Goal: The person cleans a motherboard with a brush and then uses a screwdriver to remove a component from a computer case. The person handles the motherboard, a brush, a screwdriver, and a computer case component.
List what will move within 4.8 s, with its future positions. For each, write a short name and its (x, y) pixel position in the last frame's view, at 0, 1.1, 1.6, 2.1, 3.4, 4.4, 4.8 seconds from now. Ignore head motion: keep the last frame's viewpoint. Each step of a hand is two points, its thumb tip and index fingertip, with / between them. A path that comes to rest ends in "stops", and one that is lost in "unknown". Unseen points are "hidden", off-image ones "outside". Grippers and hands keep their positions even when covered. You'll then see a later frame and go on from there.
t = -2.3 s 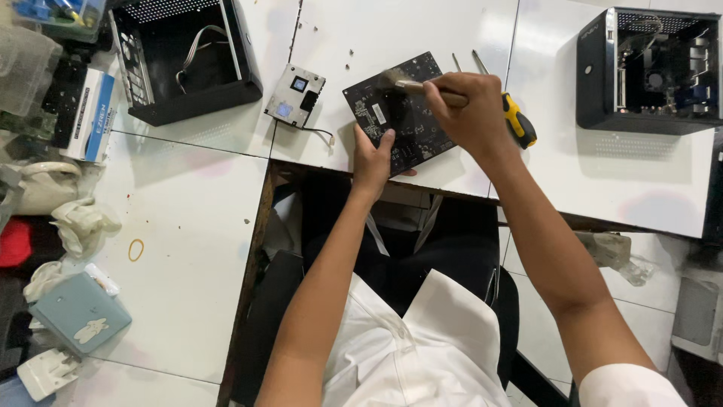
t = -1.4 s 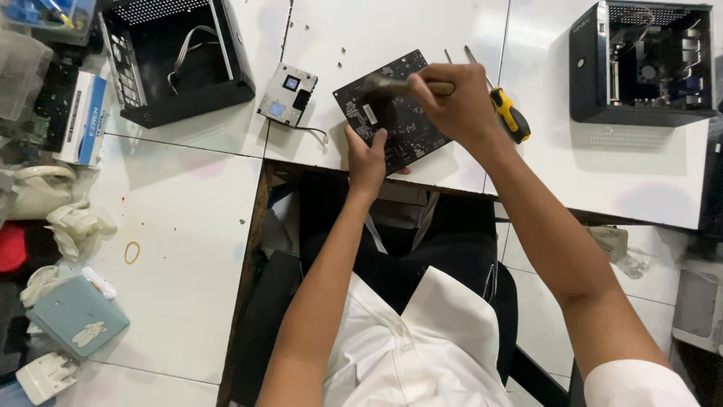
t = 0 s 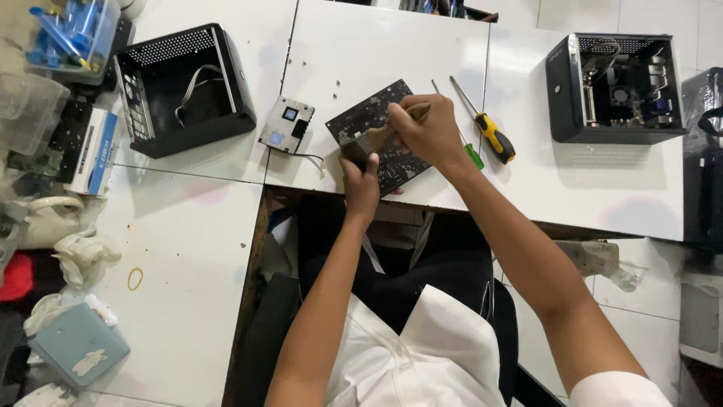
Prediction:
black motherboard: (382, 138) (393, 132) (393, 132) (388, 130) stops
wooden-handled paintbrush: (384, 133) (428, 104) (452, 86) (415, 121) (440, 124) (458, 134) (457, 140)
left hand: (372, 155)/(360, 146) (395, 162)/(362, 136) (394, 158)/(354, 137) (392, 156)/(354, 135) (349, 124)/(341, 138) (357, 124)/(342, 137) (355, 128)/(343, 138)
right hand: (390, 106)/(389, 127) (434, 82)/(433, 104) (459, 62)/(460, 88) (426, 99)/(423, 115) (453, 99)/(447, 123) (473, 114)/(464, 133) (475, 113)/(465, 136)

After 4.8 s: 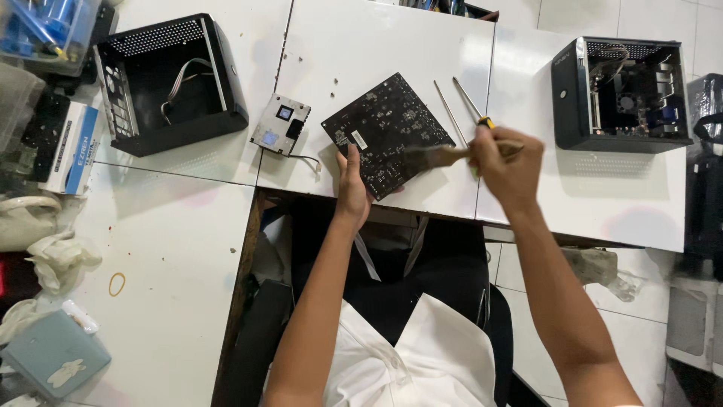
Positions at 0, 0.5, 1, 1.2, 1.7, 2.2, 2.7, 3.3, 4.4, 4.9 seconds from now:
black motherboard: (387, 136) (385, 140) (390, 139) (386, 138) (388, 138) (388, 138) (387, 139) (396, 91) (399, 145) (390, 150)
wooden-handled paintbrush: (459, 155) (473, 144) (508, 119) (448, 153) (503, 125) (513, 126) (479, 145) (522, 153) (517, 161) (498, 168)
left hand: (352, 139)/(339, 147) (352, 145)/(341, 150) (356, 148)/(354, 137) (355, 140)/(336, 148) (360, 147)/(355, 144) (373, 156)/(352, 140) (380, 161)/(344, 143) (379, 124)/(367, 86) (382, 174)/(418, 165) (367, 200)/(406, 170)
right hand: (478, 128)/(467, 152) (494, 119)/(483, 140) (533, 99)/(517, 120) (455, 132)/(456, 153) (513, 101)/(508, 122) (535, 103)/(520, 124) (488, 128)/(487, 151) (554, 140)/(533, 156) (551, 148)/(528, 161) (523, 151)/(507, 165)

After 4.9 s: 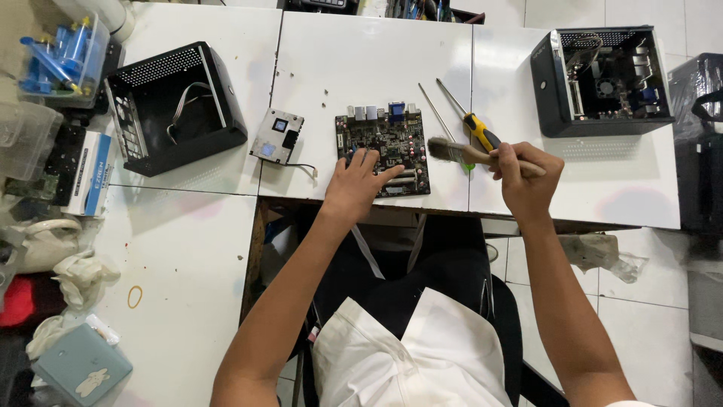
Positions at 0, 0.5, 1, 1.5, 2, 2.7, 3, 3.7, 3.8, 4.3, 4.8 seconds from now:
wooden-handled paintbrush: (483, 158) (420, 154) (383, 143) (402, 115) (432, 94) (430, 121) (440, 126) (441, 111) (432, 134) (425, 125) (433, 115)
left hand: (363, 200)/(399, 168) (390, 190)/(387, 171) (385, 187)/(386, 168) (396, 191)/(387, 166) (405, 180)/(395, 151) stops
right hand: (505, 140)/(492, 154) (418, 151)/(422, 157) (378, 128)/(385, 145) (395, 102)/(400, 118) (427, 75)/(438, 99) (423, 102)/(429, 124) (434, 108)/(438, 126) (436, 80)/(441, 103) (428, 101)/(433, 124) (421, 97)/(427, 111) (431, 90)/(435, 105)

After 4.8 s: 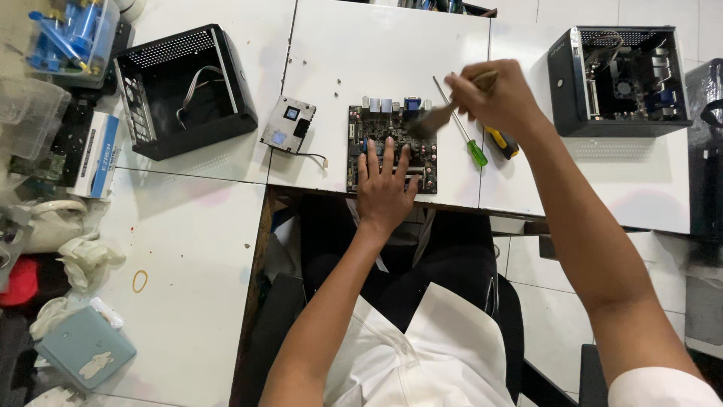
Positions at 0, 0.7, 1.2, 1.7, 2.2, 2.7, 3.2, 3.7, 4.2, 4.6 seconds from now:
wooden-handled paintbrush: (450, 109) (464, 89) (460, 103) (457, 116) (456, 122) (449, 124) (442, 129) (447, 135) (444, 121) (429, 122)
right hand: (449, 83)/(452, 99) (467, 71)/(461, 91) (476, 64)/(460, 98) (464, 64)/(458, 102) (454, 74)/(453, 111) (449, 87)/(443, 108) (448, 99)/(442, 121) (444, 104)/(443, 129) (438, 95)/(441, 125) (426, 89)/(426, 116)

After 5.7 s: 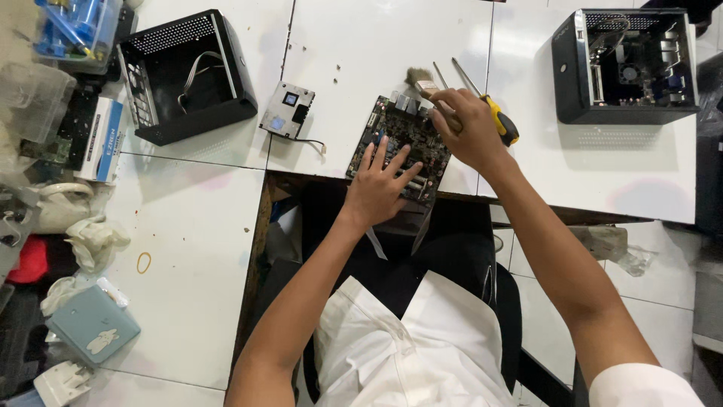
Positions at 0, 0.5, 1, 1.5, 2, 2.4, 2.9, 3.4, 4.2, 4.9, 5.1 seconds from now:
black motherboard: (403, 147) (383, 90) (343, 100) (370, 89) (386, 126) (385, 132) (385, 132) (388, 138) (388, 135) (388, 135) (381, 133)
wooden-handled paintbrush: (435, 99) (474, 66) (428, 106) (435, 98) (434, 104) (434, 104) (453, 88) (441, 95) (327, 118) (196, 205) (197, 206)
left hand: (408, 202)/(421, 165) (368, 104)/(363, 93) (339, 109)/(321, 105) (358, 112)/(350, 107) (387, 146)/(404, 133) (376, 158)/(400, 145) (391, 175)/(398, 147) (414, 202)/(402, 157) (333, 123)/(341, 121) (219, 199)/(193, 180) (289, 147)/(259, 119)
right hand: (433, 113)/(430, 98) (476, 83)/(480, 72) (430, 132)/(425, 112) (438, 127)/(438, 98) (439, 131)/(442, 106) (437, 132)/(442, 107) (453, 117)/(460, 98) (446, 120)/(450, 102) (350, 178)/(346, 154) (322, 175)/(313, 158) (351, 133)/(344, 115)

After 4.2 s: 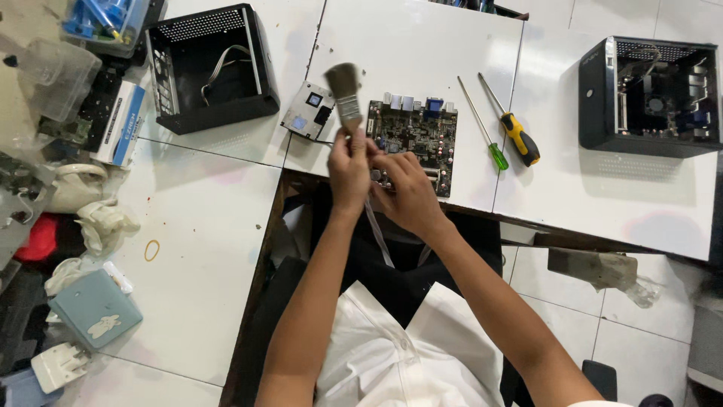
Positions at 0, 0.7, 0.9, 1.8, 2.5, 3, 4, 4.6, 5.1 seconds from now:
wooden-handled paintbrush: (351, 122) (211, 198) stops
silver heatsink fan with cable: (308, 111) (308, 111) (308, 111) (363, 79) (344, 70) (307, 88) stops
left hand: (357, 128)/(364, 126) (234, 194)/(211, 172) (309, 147)/(283, 117) (369, 98)/(369, 90) (352, 86)/(325, 68) (319, 107)/(294, 90) (322, 112)/(293, 90) (326, 117)/(294, 91) (326, 117)/(292, 93)
right hand: (369, 184)/(368, 161) (341, 179)/(334, 161) (374, 139)/(369, 121) (407, 145)/(408, 128) (409, 140)/(409, 127) (357, 85)/(354, 63) (323, 71)/(315, 72) (343, 105)/(344, 96) (340, 101)/(340, 97)

